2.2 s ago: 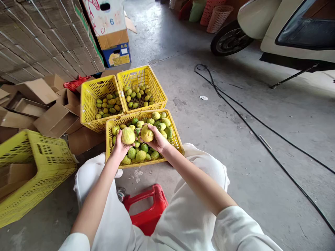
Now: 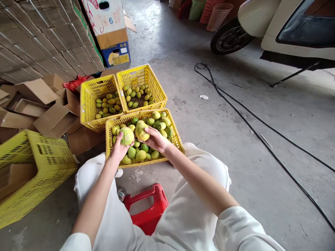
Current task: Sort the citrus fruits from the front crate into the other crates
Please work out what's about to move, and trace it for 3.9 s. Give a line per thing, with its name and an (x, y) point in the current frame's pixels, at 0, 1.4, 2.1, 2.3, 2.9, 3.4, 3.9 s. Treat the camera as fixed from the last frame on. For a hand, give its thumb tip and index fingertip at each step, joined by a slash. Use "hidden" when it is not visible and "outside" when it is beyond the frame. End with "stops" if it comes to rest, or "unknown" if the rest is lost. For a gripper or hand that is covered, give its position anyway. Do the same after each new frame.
yellow-green lemon: (127, 136) (128, 134) (129, 133) (131, 134) (132, 133) (133, 134) (134, 141)
left hand: (124, 129)/(126, 130) (123, 127)/(127, 125) (124, 131)/(124, 125) (131, 134)/(128, 123) (134, 134)/(132, 130) (133, 133)/(128, 130) (135, 137)/(133, 131)
right hand: (141, 129)/(140, 124) (145, 125)/(143, 120) (142, 128)/(141, 123) (140, 132)/(141, 124) (142, 134)/(144, 125) (148, 132)/(144, 122) (142, 138)/(142, 129)

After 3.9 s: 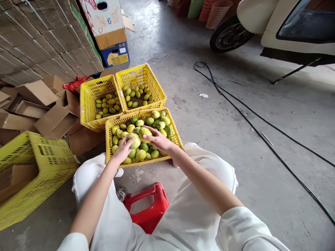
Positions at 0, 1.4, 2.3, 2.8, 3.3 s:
left hand: (134, 137)/(132, 130) (136, 138)/(132, 132) (140, 140)/(135, 134) (135, 137)/(133, 130) unknown
right hand: (141, 137)/(141, 129) (138, 138)/(140, 131) (139, 133)/(140, 128) (140, 133)/(141, 122) (143, 128)/(143, 126)

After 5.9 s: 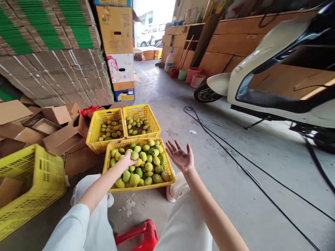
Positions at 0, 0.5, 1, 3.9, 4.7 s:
green citrus fruit: hidden hidden hidden (132, 162) (148, 158)
right hand: (185, 142)/(175, 138) (186, 143)/(176, 140) (184, 146)/(174, 142) (129, 163)/(130, 159) (149, 151)/(143, 152)

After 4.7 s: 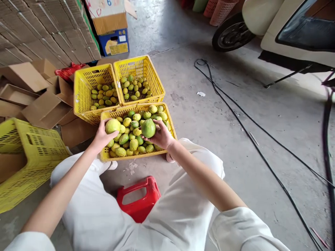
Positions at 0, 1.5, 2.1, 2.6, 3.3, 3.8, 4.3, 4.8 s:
yellow lemon with green streaks: (113, 127) (127, 128) (123, 125) (128, 124) stops
green citrus fruit: (148, 128) (153, 125) (152, 124) (149, 121) (148, 123) (151, 127) (148, 128) (148, 122)
left hand: (119, 132)/(110, 121) (126, 118)/(129, 120) (120, 115)/(126, 117) (122, 120)/(128, 114) (124, 121)/(126, 115) (124, 120)/(129, 119) (125, 117)/(128, 119) (126, 119)/(127, 116)
right hand: (149, 120)/(142, 121) (152, 116)/(149, 116) (151, 117)/(150, 116) (154, 117)/(149, 114) (153, 117)/(146, 114) (150, 118)/(146, 119) (146, 122)/(145, 117) (151, 119)/(147, 113)

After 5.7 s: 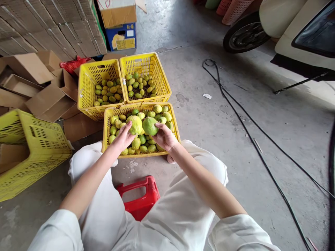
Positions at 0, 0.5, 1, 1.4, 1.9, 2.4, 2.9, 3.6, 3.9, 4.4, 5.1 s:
green citrus fruit: (150, 126) (156, 125) (152, 123) (154, 128) (159, 123) (156, 123) (155, 126) (154, 123) (155, 124) (153, 127) (151, 127)
left hand: (133, 120)/(133, 117) (125, 117)/(130, 114) (129, 117)/(134, 117) (131, 120)/(133, 115) (128, 120)/(135, 116) (131, 118)/(134, 118) (134, 119)/(132, 118) (132, 116)/(134, 118) (130, 121)/(135, 117) (135, 121)/(133, 119) (138, 121)/(138, 120)
right hand: (153, 123)/(150, 115) (154, 119)/(154, 118) (157, 118)/(153, 113) (154, 120)/(152, 118) (162, 116)/(158, 114) (160, 117)/(157, 114) (153, 120)/(156, 120) (155, 117)/(155, 116) (157, 118)/(155, 116) (150, 121)/(153, 118) (150, 119)/(151, 117)

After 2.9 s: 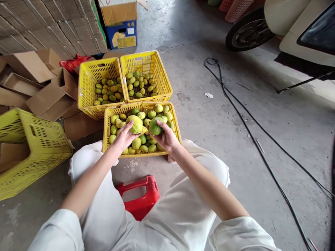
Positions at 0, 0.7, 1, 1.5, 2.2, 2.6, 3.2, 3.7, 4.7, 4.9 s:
left hand: (134, 119)/(132, 118) (132, 116)/(135, 117) (130, 121)/(135, 116) (136, 121)/(133, 118) (139, 121)/(138, 119) (131, 119)/(134, 118) (134, 119)/(133, 119) (137, 121)/(135, 120) (140, 124)/(137, 118) (127, 118)/(132, 113)
right hand: (153, 120)/(156, 120) (155, 117)/(156, 116) (157, 118)/(156, 116) (151, 121)/(154, 118) (151, 119)/(152, 117) (156, 119)/(155, 117) (155, 120)/(154, 117) (152, 121)/(154, 119) (151, 120)/(150, 120) (158, 117)/(151, 114)

